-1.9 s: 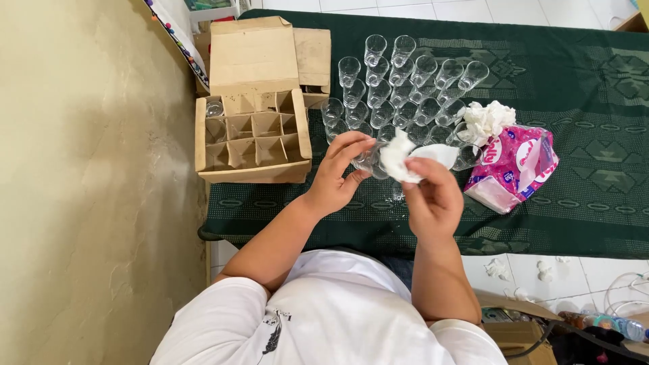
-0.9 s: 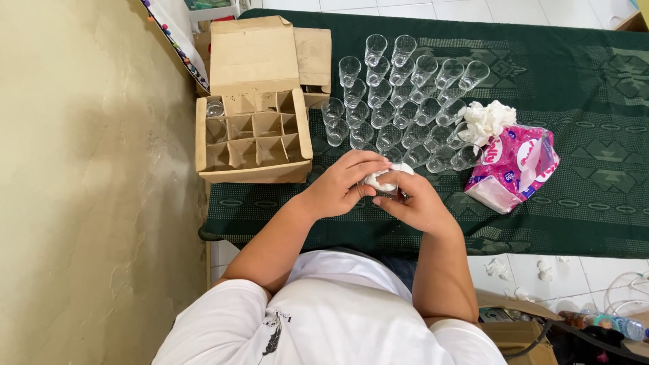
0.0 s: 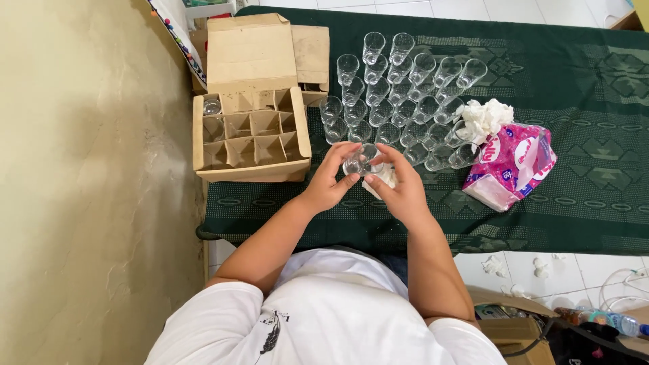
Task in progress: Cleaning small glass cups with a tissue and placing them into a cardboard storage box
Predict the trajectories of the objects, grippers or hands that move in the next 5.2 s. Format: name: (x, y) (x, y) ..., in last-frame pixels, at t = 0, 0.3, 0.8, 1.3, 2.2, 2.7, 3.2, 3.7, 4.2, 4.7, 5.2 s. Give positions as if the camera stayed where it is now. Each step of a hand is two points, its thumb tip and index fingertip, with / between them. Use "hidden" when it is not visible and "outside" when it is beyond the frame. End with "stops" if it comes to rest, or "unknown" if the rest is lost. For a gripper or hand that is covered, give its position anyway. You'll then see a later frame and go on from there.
small clear glass cup: (362, 161) (352, 160) (340, 154) stops
white tissue: (381, 180) (381, 180) (381, 180) (369, 177) (353, 171) (339, 182) (322, 194) stops
left hand: (361, 174)/(359, 145) (348, 171)/(341, 149) (336, 166)/(330, 144) (335, 164)/(325, 143) (335, 171)/(336, 153) (343, 187)/(344, 180) (303, 166)/(308, 159) (201, 128)/(200, 122) (212, 126)/(214, 121) stops
right hand: (368, 178)/(380, 147) (353, 177)/(363, 163) (343, 166)/(345, 163) (341, 162)/(344, 163) (356, 174)/(374, 164) (337, 186)/(336, 175) (330, 160)/(338, 153) (239, 137)/(231, 127) (228, 135)/(224, 134) (229, 138)/(232, 137) (230, 149)/(233, 141)

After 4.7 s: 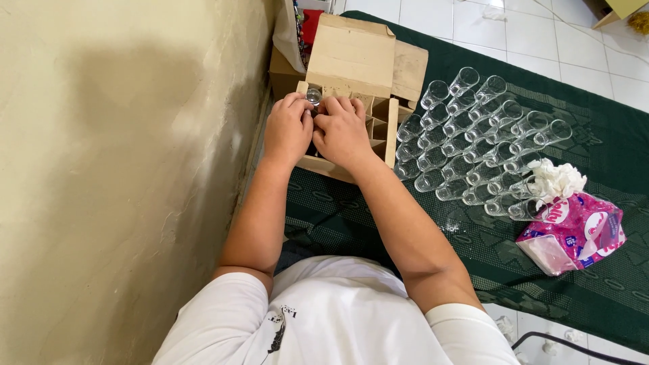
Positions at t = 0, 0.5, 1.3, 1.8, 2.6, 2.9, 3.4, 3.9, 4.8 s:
white tissue: (410, 209) (410, 209) (410, 209) (410, 209) (409, 216) (419, 196) (437, 196) (445, 197) (443, 179)
small clear glass cup: hidden hidden (320, 112) (375, 137) (423, 186) (421, 189) (423, 201) (417, 198) (422, 177)
left hand: (307, 113)/(309, 110) (304, 111)/(306, 110) (312, 107)/(313, 102) (370, 145)/(371, 120) (434, 206)/(429, 173) (430, 207)/(428, 187) (430, 213)/(432, 202) (425, 206)/(426, 198) (431, 188)/(420, 164)
right hand: (317, 129)/(320, 129) (314, 140)/(319, 133) (313, 131)/(327, 125) (367, 158)/(386, 140) (413, 227)/(412, 205) (419, 206)/(425, 204) (449, 186)/(445, 186) (467, 184)/(454, 185) (430, 215)/(452, 173)

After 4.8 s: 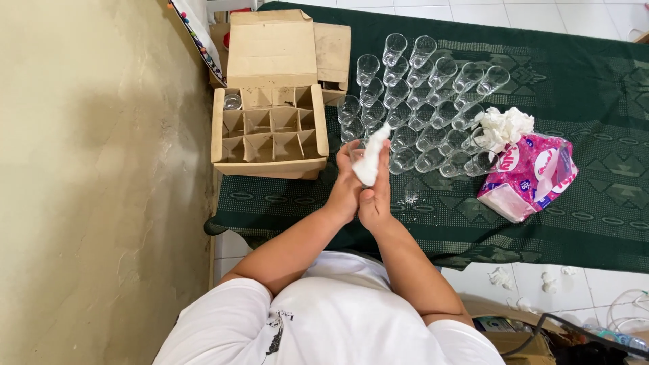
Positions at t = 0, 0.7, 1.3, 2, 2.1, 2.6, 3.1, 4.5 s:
white tissue: (372, 157) (391, 151) (396, 164) (402, 153) (402, 155) stops
small clear glass cup: (361, 158) (379, 168) stops
left hand: (370, 167)/(357, 145) (372, 172)/(367, 149) (377, 180)/(377, 149) (389, 179)/(382, 149) (388, 182)/(373, 150) (366, 166)/(380, 151) (386, 183)/(375, 150) (384, 179)/(378, 145)
right hand: (368, 196)/(382, 148) (407, 171)/(393, 151) (391, 188)/(406, 157) (403, 175)/(408, 148) (398, 178)/(409, 155) (407, 174)/(404, 148) (399, 175)/(410, 152) (401, 173)/(407, 148)

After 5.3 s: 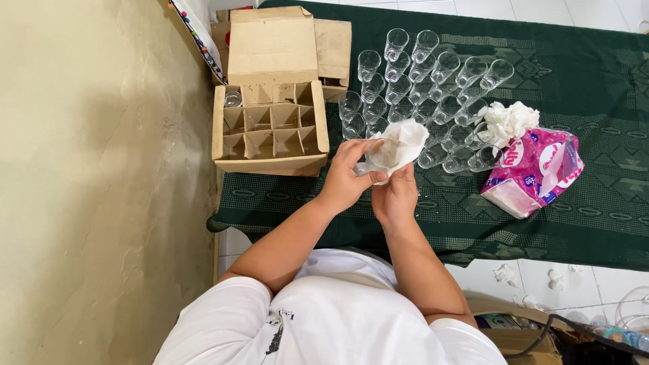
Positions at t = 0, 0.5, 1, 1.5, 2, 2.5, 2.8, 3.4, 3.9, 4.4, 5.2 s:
white tissue: (399, 146) (388, 143) (384, 146) (408, 155) (419, 142) (410, 147) (410, 144) (393, 124) (379, 133) (389, 138) (395, 145)
small clear glass cup: (377, 159) (396, 174) (393, 175) (389, 166) (373, 151) (382, 141) (383, 139) (368, 124) (363, 129) (376, 136) (379, 141)
left hand: (388, 177)/(379, 141) (394, 194)/(399, 157) (392, 193)/(394, 157) (393, 183)/(389, 146) (373, 152)/(370, 137) (386, 132)/(389, 120) (395, 130)/(394, 125) (372, 106)/(377, 112) (373, 114)/(375, 112) (385, 151)/(391, 127) (386, 118)/(388, 124)
right hand: (405, 163)/(403, 142) (400, 153)/(385, 143) (402, 150)/(396, 162) (436, 147)/(434, 153) (424, 162)/(438, 143) (411, 161)/(430, 147) (383, 177)/(400, 145) (371, 157)/(374, 132) (365, 151)/(360, 133) (396, 143)/(384, 128) (389, 155)/(377, 145)

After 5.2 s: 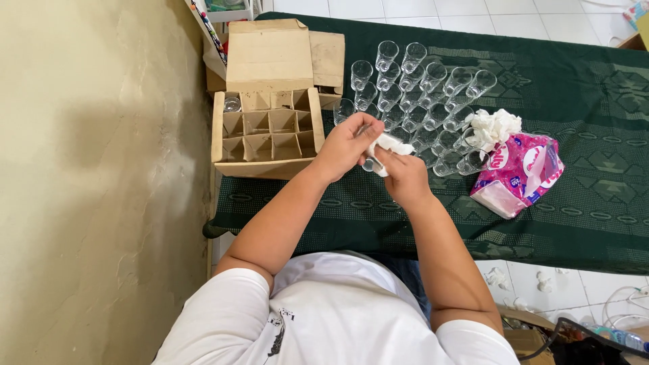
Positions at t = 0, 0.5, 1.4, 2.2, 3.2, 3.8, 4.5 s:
white tissue: (388, 149) (395, 152) (386, 158) (392, 157) (383, 167) (407, 170) (425, 155)
small clear glass cup: (374, 145) (378, 145) (373, 154) (383, 151) (373, 166) (377, 168) (385, 159)
left hand: (381, 123)/(382, 128) (385, 140)/(383, 124) (374, 136)/(371, 148) (375, 157)/(376, 133) (365, 140)/(360, 168) (369, 146)/(369, 181) (365, 150)/(371, 146)
right hand: (383, 159)/(372, 149) (385, 162)/(375, 154) (377, 168)/(373, 155) (382, 167)/(382, 156) (386, 170)/(369, 168) (396, 162)/(393, 169) (421, 158)/(449, 149)

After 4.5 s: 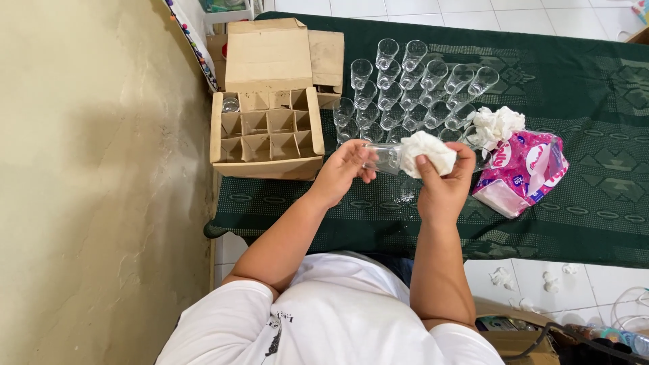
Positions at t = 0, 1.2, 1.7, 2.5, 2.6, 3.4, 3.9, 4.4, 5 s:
white tissue: (426, 154) (403, 168) (390, 177) (399, 171) (408, 163) (397, 167) (383, 177) (382, 177) (399, 165)
small clear glass cup: (385, 158) (388, 164) (382, 168) (389, 164) (398, 157) (387, 160) (378, 169) (377, 170) (386, 160)
left hand: (364, 149)/(371, 145) (383, 170)/(388, 150) (370, 164)/(375, 148) (378, 154)/(380, 139) (389, 171)/(395, 140) (379, 164)/(378, 140) (365, 151)/(372, 152) (365, 139)/(370, 161) (380, 167)/(380, 143)
right hand: (422, 157)/(451, 148) (394, 181)/(415, 161) (383, 181)/(405, 179) (386, 170)/(408, 172) (404, 161)/(419, 160) (385, 173)/(411, 169) (366, 184)/(396, 181) (360, 181)/(389, 180) (381, 168)/(408, 158)

